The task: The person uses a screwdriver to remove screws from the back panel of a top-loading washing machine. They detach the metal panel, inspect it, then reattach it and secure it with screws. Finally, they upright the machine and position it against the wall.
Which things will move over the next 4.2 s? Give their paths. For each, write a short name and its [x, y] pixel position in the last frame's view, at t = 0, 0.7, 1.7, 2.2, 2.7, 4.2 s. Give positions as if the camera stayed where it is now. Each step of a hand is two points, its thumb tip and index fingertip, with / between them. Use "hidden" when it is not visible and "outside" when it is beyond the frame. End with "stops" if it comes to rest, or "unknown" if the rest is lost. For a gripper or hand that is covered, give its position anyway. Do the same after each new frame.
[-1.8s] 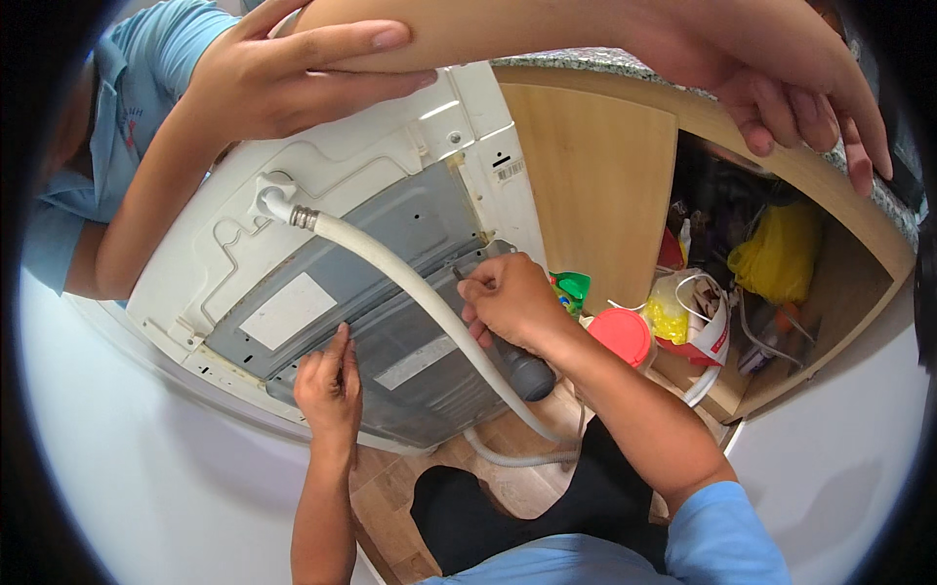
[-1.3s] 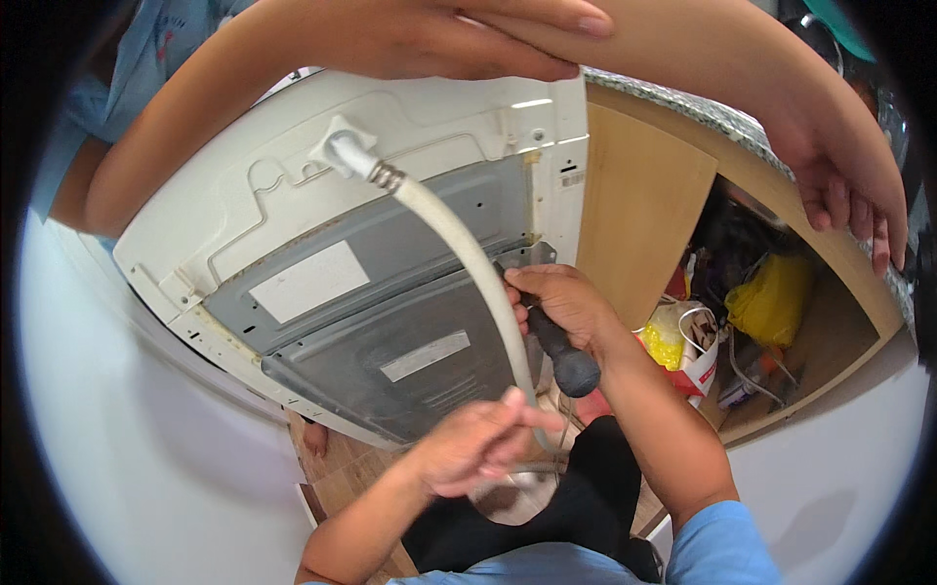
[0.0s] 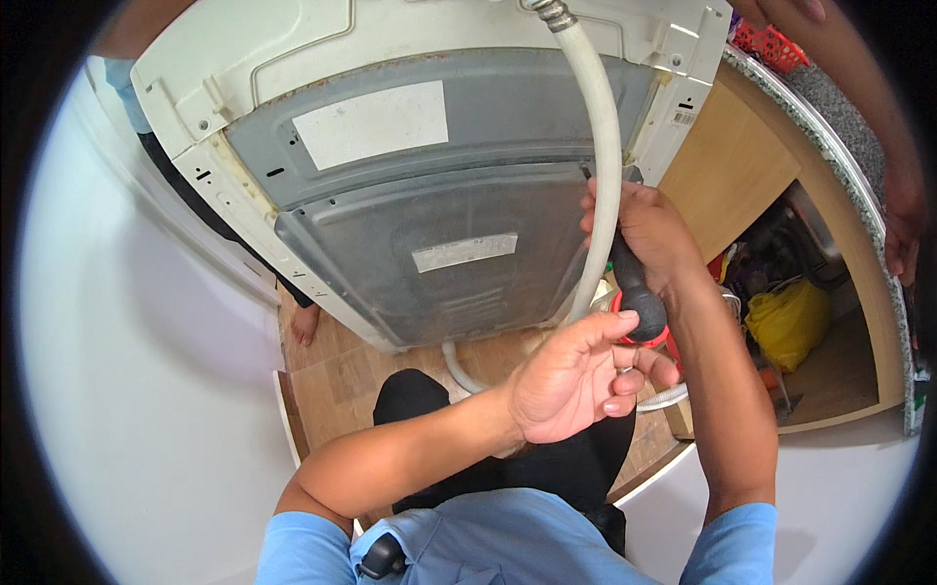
black-handled screwdriver: [630, 273] [627, 267] [641, 260] [640, 251] [645, 252] [694, 286]
left hand: [634, 308]/[649, 336] [640, 286]/[642, 320] [643, 283]/[659, 306] [640, 278]/[654, 298] [656, 293]/[660, 302] [569, 362]/[572, 362]
right hand: [588, 177]/[584, 195] [589, 178]/[582, 201] [607, 172]/[598, 194] [601, 163]/[595, 185] [608, 162]/[597, 181] [676, 185]/[657, 197]

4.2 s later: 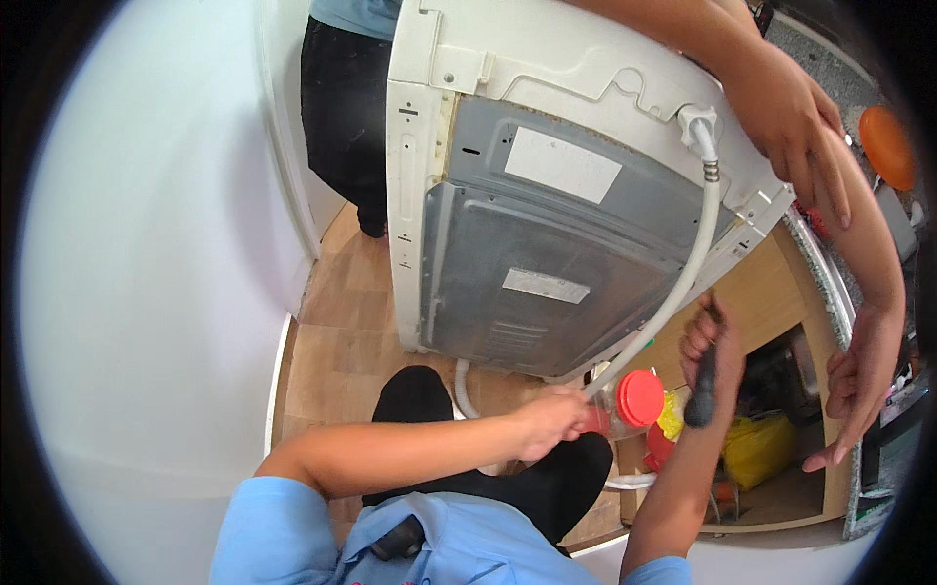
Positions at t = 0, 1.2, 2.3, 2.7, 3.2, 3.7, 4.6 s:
black-handled screwdriver: [706, 371] [483, 392] [490, 312] [495, 299] [495, 295] [504, 296] [504, 290]
left hand: [593, 401]/[591, 405] [456, 338]/[456, 330] [487, 202]/[509, 213] [493, 212]/[506, 229] [491, 218]/[507, 232] [498, 213]/[513, 227] [496, 207]/[521, 221]
right hand: [717, 297]/[702, 300] [483, 397]/[480, 370] [491, 267]/[476, 267] [516, 255]/[476, 266] [523, 270]/[475, 285] [519, 272]/[490, 282] [526, 261]/[491, 275]

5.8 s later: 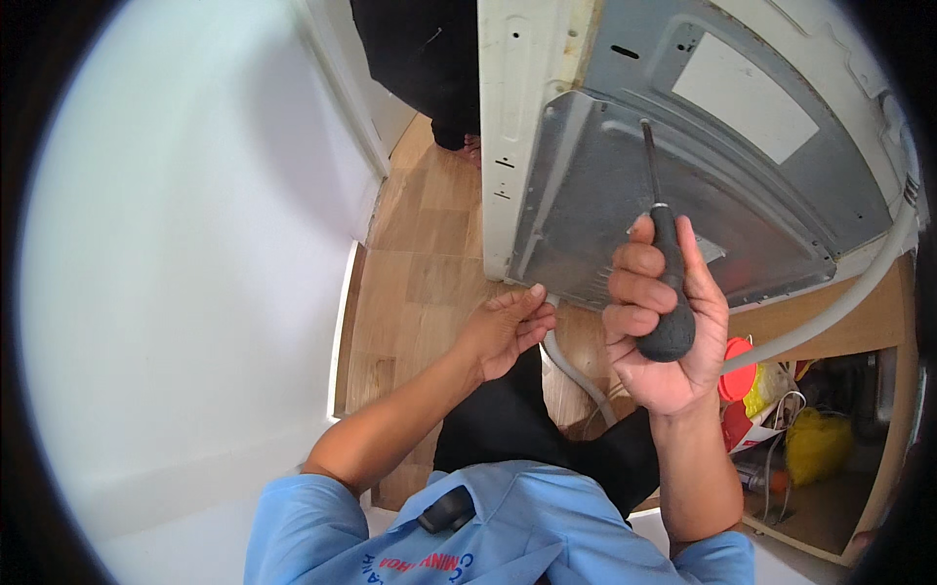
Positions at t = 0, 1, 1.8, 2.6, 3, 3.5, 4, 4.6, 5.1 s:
black-handled screwdriver: [666, 249] [543, 374] [532, 357] [498, 317] [500, 314] [492, 313] [494, 310] [488, 312] [485, 309]
left hand: [537, 291]/[540, 300] [504, 316]/[516, 327] [515, 280]/[533, 291] [521, 274]/[512, 275] [521, 274]/[510, 278] [512, 277]/[504, 272] [515, 274]/[506, 271] [507, 272]/[497, 272] [507, 279]/[485, 272]
right hand: [689, 228]/[650, 225] [542, 383]/[549, 391] [531, 334]/[527, 336] [488, 295]/[495, 305] [497, 291]/[493, 296] [486, 299]/[492, 303] [488, 297]/[496, 297] [487, 294]/[497, 296] [496, 294]/[487, 294]

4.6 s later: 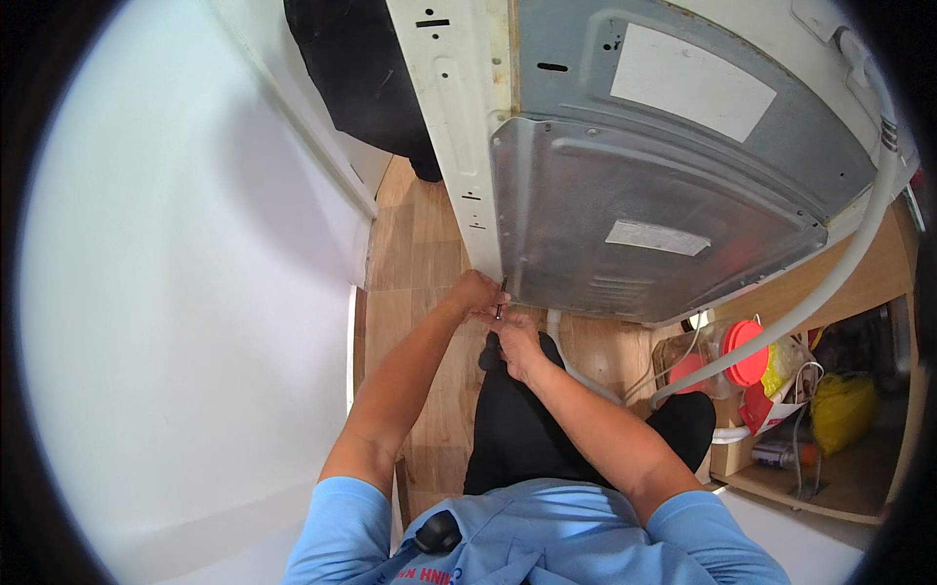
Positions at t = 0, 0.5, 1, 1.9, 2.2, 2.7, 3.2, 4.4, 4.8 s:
black-handled screwdriver: [493, 336] [490, 334] [499, 362] [580, 402] [634, 426] [838, 399] hidden hidden hidden
left hand: [507, 295]/[497, 296] [509, 301]/[487, 297] [661, 147]/[644, 102] [569, 30]/outside [427, 105]/outside outside unknown
right hand: [489, 319]/[501, 319] [498, 318]/[490, 319] [489, 347]/[486, 354] [558, 372]/[564, 387] [616, 427]/[608, 424] [812, 435]/[795, 423] unknown

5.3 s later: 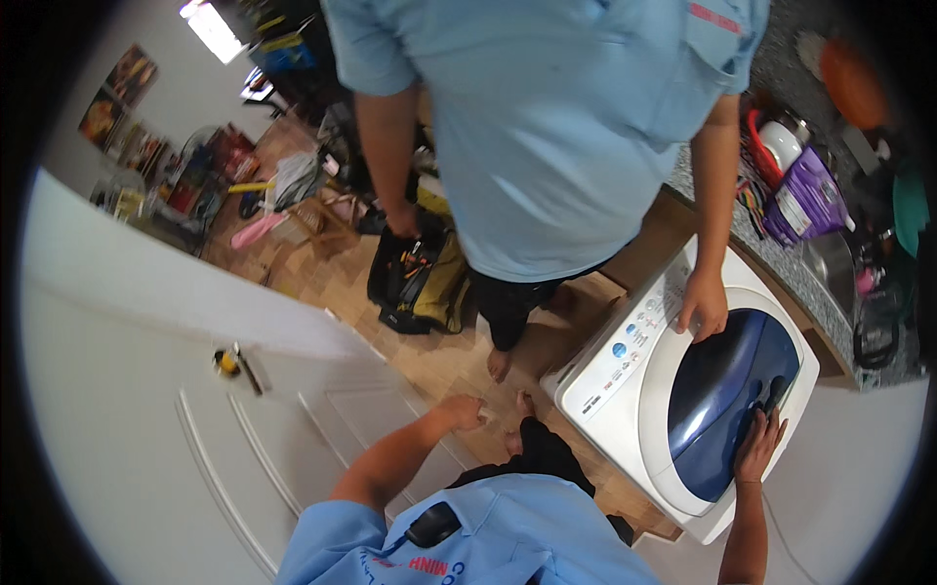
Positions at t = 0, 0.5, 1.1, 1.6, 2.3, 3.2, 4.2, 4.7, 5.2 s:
black-handled screwdriver: [770, 401] [745, 394] [692, 374] [690, 365] stops
white top-loading washing machine with blue lid: [688, 388] [688, 388] [688, 388] [688, 388] [688, 388] [691, 392] [684, 392] [688, 361] [688, 366]
left hand: [482, 421]/[480, 408] [434, 385]/[429, 385] [436, 309]/[428, 309] [459, 304]/[452, 307] [500, 277]/[489, 281] [700, 229]/[686, 251] [708, 230]/[691, 246] [713, 221]/[702, 236] [713, 219]/[703, 234]
right hand: [757, 424]/[761, 410] [720, 424]/[729, 407] [682, 416]/[691, 379] [694, 438]/[713, 446] [691, 435]/[704, 440] [572, 454]/[556, 466] [538, 446]/[520, 437] [516, 466]/[493, 459] [507, 461]/[489, 457]

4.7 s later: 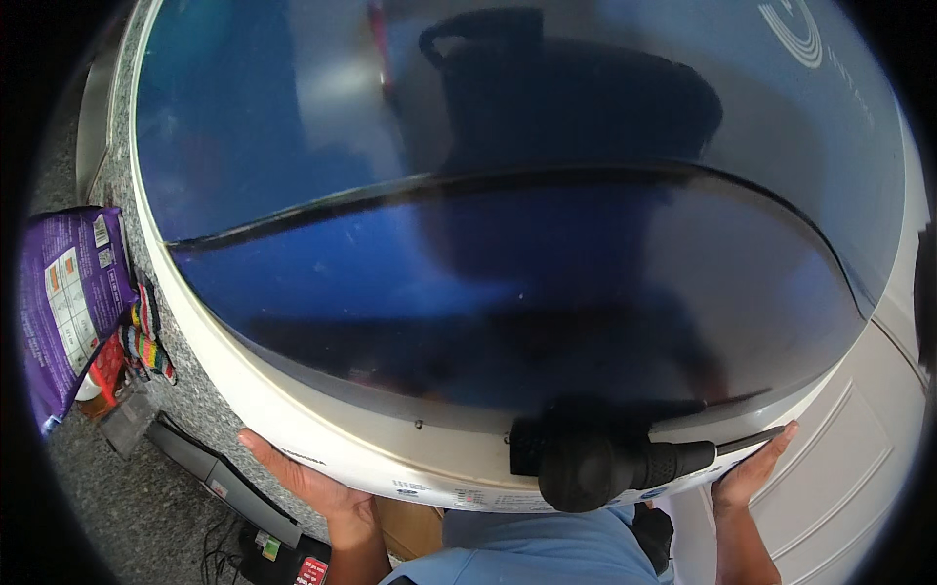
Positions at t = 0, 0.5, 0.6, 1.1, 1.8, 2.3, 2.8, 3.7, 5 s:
white top-loading washing machine with blue lid: [520, 241] [530, 230] [541, 218] [583, 155] [602, 142] [516, 142] [524, 40] outside outside
left hand: [251, 439]/[275, 385] [249, 441]/[272, 389] [251, 440]/[273, 386] [258, 409]/[294, 363] [301, 378]/[319, 356] [314, 381]/[322, 357] [340, 266]/[338, 264] outside [531, 374]/[523, 369]
right hand: [792, 434]/[773, 407] [785, 434]/[770, 407] [781, 432]/[767, 403] [761, 395]/[728, 391] [765, 348]/[740, 331] [827, 318]/[781, 280] [859, 239]/[814, 212] unknown

